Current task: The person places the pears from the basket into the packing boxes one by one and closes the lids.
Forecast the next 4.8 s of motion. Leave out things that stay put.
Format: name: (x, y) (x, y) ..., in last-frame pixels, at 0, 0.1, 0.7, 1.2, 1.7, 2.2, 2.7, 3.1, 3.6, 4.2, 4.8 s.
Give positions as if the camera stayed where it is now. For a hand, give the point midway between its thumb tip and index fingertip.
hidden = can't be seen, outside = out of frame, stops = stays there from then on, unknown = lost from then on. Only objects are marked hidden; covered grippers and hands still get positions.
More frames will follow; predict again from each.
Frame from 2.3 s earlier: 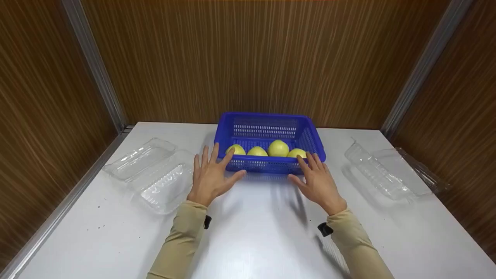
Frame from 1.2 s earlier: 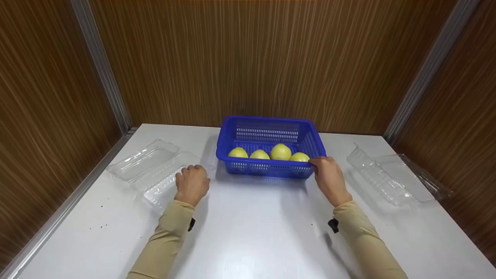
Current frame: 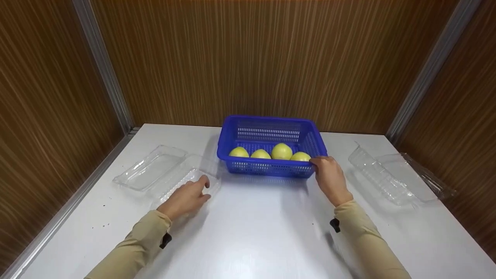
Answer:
clear plastic clamshell box: (167, 178) (171, 180) (185, 189) (185, 189) (191, 196) (208, 200) (222, 203) (233, 205) (240, 206) (243, 206) (245, 206)
left hand: (214, 190) (219, 194) (207, 187) (192, 186) (201, 189) (217, 189) (232, 191) (242, 192) (249, 193) (253, 197) (255, 197)
right hand: (317, 162) (317, 162) (317, 162) (317, 162) (317, 162) (317, 162) (317, 162) (315, 162) (310, 154) (302, 152) (295, 154)

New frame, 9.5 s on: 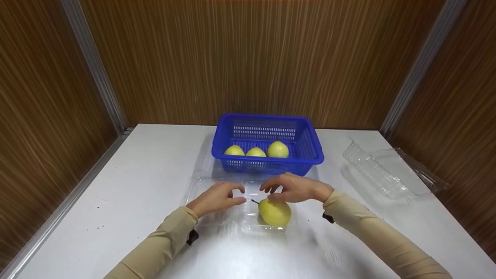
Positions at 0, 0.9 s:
right hand: (268, 193) (283, 148)

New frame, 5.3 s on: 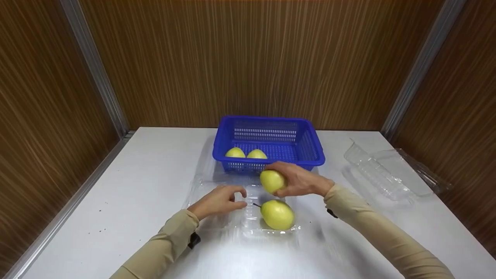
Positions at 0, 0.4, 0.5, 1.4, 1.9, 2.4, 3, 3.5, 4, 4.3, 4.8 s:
left hand: (251, 200) (250, 200) (250, 200) (251, 200) (250, 193) (244, 192) (235, 193) (213, 196) (204, 195) (198, 194) (195, 190)
right hand: (273, 181) (272, 187) (270, 188) (285, 184) (291, 186) stops

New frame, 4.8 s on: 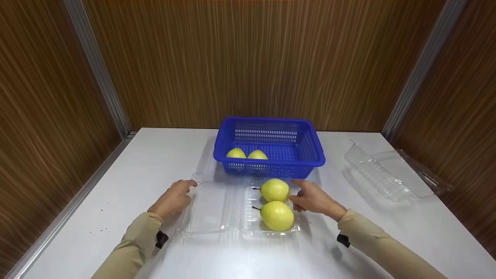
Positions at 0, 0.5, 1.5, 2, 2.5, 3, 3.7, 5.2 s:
clear plastic clamshell box: (239, 206) (237, 203) (238, 201) (244, 200) (252, 200) (262, 200) (267, 202) (259, 208)
yellow pear: (277, 215) (277, 215) (277, 215) (277, 215) (277, 215) (277, 215) (277, 215) (268, 222)
left hand: (195, 190) (193, 175) (196, 173) (206, 163) (226, 165) (264, 190) (295, 215) (283, 233)

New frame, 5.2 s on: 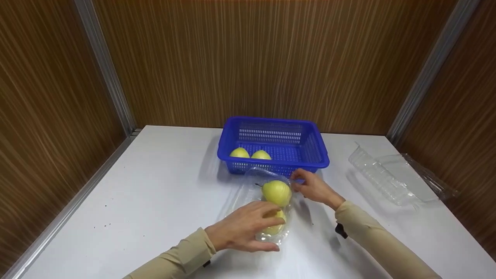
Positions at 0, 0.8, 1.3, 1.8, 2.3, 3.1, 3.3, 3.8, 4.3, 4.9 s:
clear plastic clamshell box: (262, 208) (259, 205) (262, 205) (267, 201) (268, 201) (270, 201) (270, 200) (270, 195) stops
yellow pear: (271, 222) (260, 219) (256, 220) (256, 210) (253, 209) (255, 209) (254, 208) (254, 201) stops
yellow pear: (277, 194) (281, 201) (282, 206) (285, 207) (286, 208) (287, 210) (288, 209) (287, 204) stops
left hand: (286, 234) (268, 215) (262, 203) (243, 185) (242, 184) (238, 197) (239, 196) (239, 194) (239, 195) (242, 198)
right hand: (296, 182) (302, 193) (304, 198) (307, 200) (307, 201) (309, 202) (309, 203) (309, 197) (311, 195) (310, 199)

